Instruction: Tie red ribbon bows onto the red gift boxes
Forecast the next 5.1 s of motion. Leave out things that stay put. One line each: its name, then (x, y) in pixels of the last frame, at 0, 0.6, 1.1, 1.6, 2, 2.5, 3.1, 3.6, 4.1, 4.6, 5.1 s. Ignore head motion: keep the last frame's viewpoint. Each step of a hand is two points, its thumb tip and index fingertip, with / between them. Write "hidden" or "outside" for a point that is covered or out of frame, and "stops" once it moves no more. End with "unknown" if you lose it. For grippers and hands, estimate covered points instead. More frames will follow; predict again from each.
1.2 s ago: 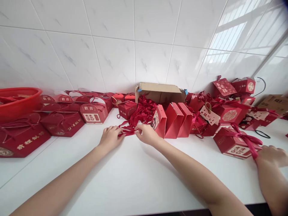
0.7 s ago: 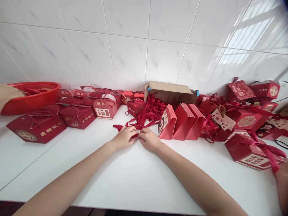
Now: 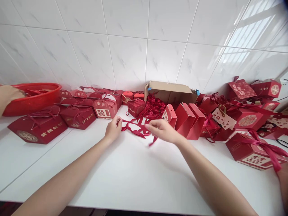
small red gift box with gold emblem: (136, 107) (136, 107) (136, 107) (136, 107) (137, 106) (127, 92) (150, 159) (157, 159) (153, 159) (155, 157) (156, 160)
red satin ribbon: (137, 125) (154, 137) (156, 123) (176, 141) (204, 128) (231, 133) (197, 169) (203, 169) (204, 169) (207, 173) (205, 171)
left hand: (122, 121)/(122, 122) (138, 122)/(136, 123) (146, 134)/(144, 136) (147, 185)/(145, 193) (136, 107)/(132, 102) (131, 103)/(130, 87) (141, 164)/(145, 149) (158, 173)/(167, 170) (143, 156)/(142, 151) (147, 159)/(148, 153) (145, 168)/(149, 163)
right hand: (146, 127)/(155, 134) (182, 105)/(178, 128) (169, 103)/(167, 104) (202, 88)/(203, 88) (261, 80)/(268, 79) outside (215, 155)/(208, 162) (222, 197)/(218, 210) (207, 208)/outside (167, 209)/(161, 211) (187, 174)/(183, 182)

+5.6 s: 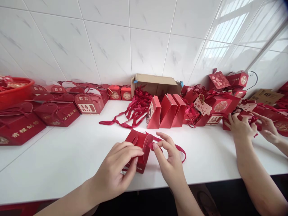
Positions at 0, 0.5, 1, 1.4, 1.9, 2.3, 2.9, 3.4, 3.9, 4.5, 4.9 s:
small red gift box with gold emblem: (138, 151) (138, 151) (139, 154) (133, 156) (134, 154) (131, 159) (132, 160) (135, 162) (140, 160) (142, 157) (142, 157)
red satin ribbon: (181, 150) (180, 149) (180, 149) (152, 154) (155, 137) (128, 148) (128, 149) (130, 150) (133, 150) (140, 145) (141, 147)
left hand: (133, 160)/(144, 156) (136, 152)/(140, 153) (138, 144)/(143, 144) (131, 125)/(136, 124) (122, 146)/(121, 137) (117, 143)/(114, 135) (117, 143)/(114, 135) (122, 145)/(116, 135) (127, 140)/(126, 148) (121, 140)/(124, 142) (134, 136)/(126, 154)
right hand: (156, 144)/(154, 152) (154, 144)/(153, 151) (150, 143)/(149, 150) (141, 131)/(135, 130) (173, 115)/(161, 138) (131, 136)/(133, 147) (131, 139)/(135, 149) (131, 138)/(131, 148) (132, 139)/(132, 144) (155, 148)/(156, 145) (159, 140)/(158, 145)

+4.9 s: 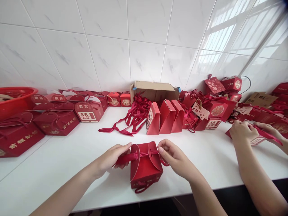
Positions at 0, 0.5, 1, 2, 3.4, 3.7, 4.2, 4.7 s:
red satin ribbon: (142, 155) (143, 155) (145, 156) (148, 155) (142, 154) (143, 154) (142, 152) (136, 156)
left hand: (135, 143)/(127, 163) (130, 154)/(116, 161) (122, 158)/(107, 168) (123, 165)/(114, 174) (102, 160)/(100, 151) (106, 157)/(103, 156) (91, 139)/(85, 145) (118, 93)/(115, 106)
right hand: (160, 147)/(159, 152) (159, 146)/(164, 147) (169, 142)/(174, 148) (175, 132)/(180, 139) (186, 143)/(183, 148) (191, 142)/(188, 145) (200, 133)/(195, 134) (163, 99)/(159, 105)

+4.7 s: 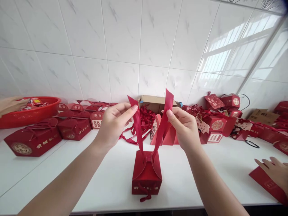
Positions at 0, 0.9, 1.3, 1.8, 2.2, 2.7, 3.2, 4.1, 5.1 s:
small red gift box with gold emblem: (147, 173) (147, 173) (147, 173) (147, 173) (147, 173) (147, 173) (148, 168) (148, 165) (148, 165)
red satin ribbon: (148, 153) (148, 152) (148, 129) (149, 131) (154, 135) (148, 161) (148, 159) (147, 156) (155, 150)
left hand: (138, 107)/(135, 116) (146, 101)/(147, 109) (162, 115)/(155, 104) (152, 120)/(148, 116) (136, 130)/(138, 122) (116, 161)/(114, 158) (141, 161)/(141, 154) (145, 158)/(135, 161) (153, 149)/(151, 144)
right hand: (167, 112)/(164, 117) (169, 113)/(169, 112) (160, 118)/(155, 115) (162, 128)/(152, 130) (181, 133)/(176, 126) (189, 162)/(188, 156) (152, 168)/(149, 149) (161, 158)/(165, 167) (165, 152)/(165, 147)

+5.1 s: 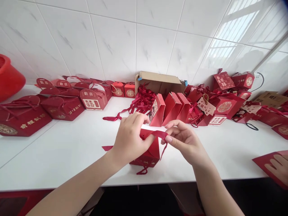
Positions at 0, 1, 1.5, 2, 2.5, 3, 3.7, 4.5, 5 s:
small red gift box with gold emblem: (147, 152) (147, 152) (147, 152) (147, 152) (147, 152) (142, 153) (140, 156) stops
red satin ribbon: (154, 134) (143, 136) (148, 132) (145, 134) (144, 139) (147, 134) (147, 140) (146, 141) (143, 143)
left hand: (151, 132)/(149, 127) (135, 132)/(127, 144) (150, 115)/(155, 113) (143, 139)/(140, 142) (139, 138)/(140, 142) (143, 134)/(139, 134) (142, 137)/(144, 139) (139, 138)/(143, 143) (137, 138)/(139, 141)
right hand: (166, 137)/(166, 130) (149, 135)/(147, 139) (144, 140)/(147, 149) (147, 135)/(156, 136) (149, 138)/(147, 140) (149, 136)/(146, 141) (154, 147)/(147, 141) (148, 136)/(144, 134) (156, 145)/(139, 146)

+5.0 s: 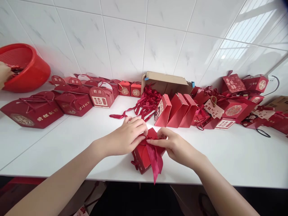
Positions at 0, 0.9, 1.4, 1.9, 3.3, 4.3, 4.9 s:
small red gift box with gold emblem: (148, 152) (150, 154) (151, 154) (150, 153) (149, 152) (209, 130) (209, 130)
red satin ribbon: (149, 141) (151, 144) (153, 142) (153, 143) (152, 144) (216, 122) (216, 122)
red satin ribbon: (124, 115) (124, 115) (124, 115) (124, 115) (124, 115) (124, 116) (131, 133)
red satin ribbon: hidden hidden hidden hidden hidden (140, 121) (153, 132)
left hand: (143, 135)/(145, 139) (143, 137)/(145, 146) (152, 137)/(146, 142) (156, 141)/(153, 142) (154, 142)/(146, 144) (131, 125)/(132, 127) (143, 153)/(145, 153)
right hand: (161, 144)/(145, 143) (164, 147)/(147, 151) (161, 140)/(161, 138) (163, 138)/(168, 138) (164, 138)/(167, 142) (162, 150)/(159, 144) (146, 156)/(145, 152)

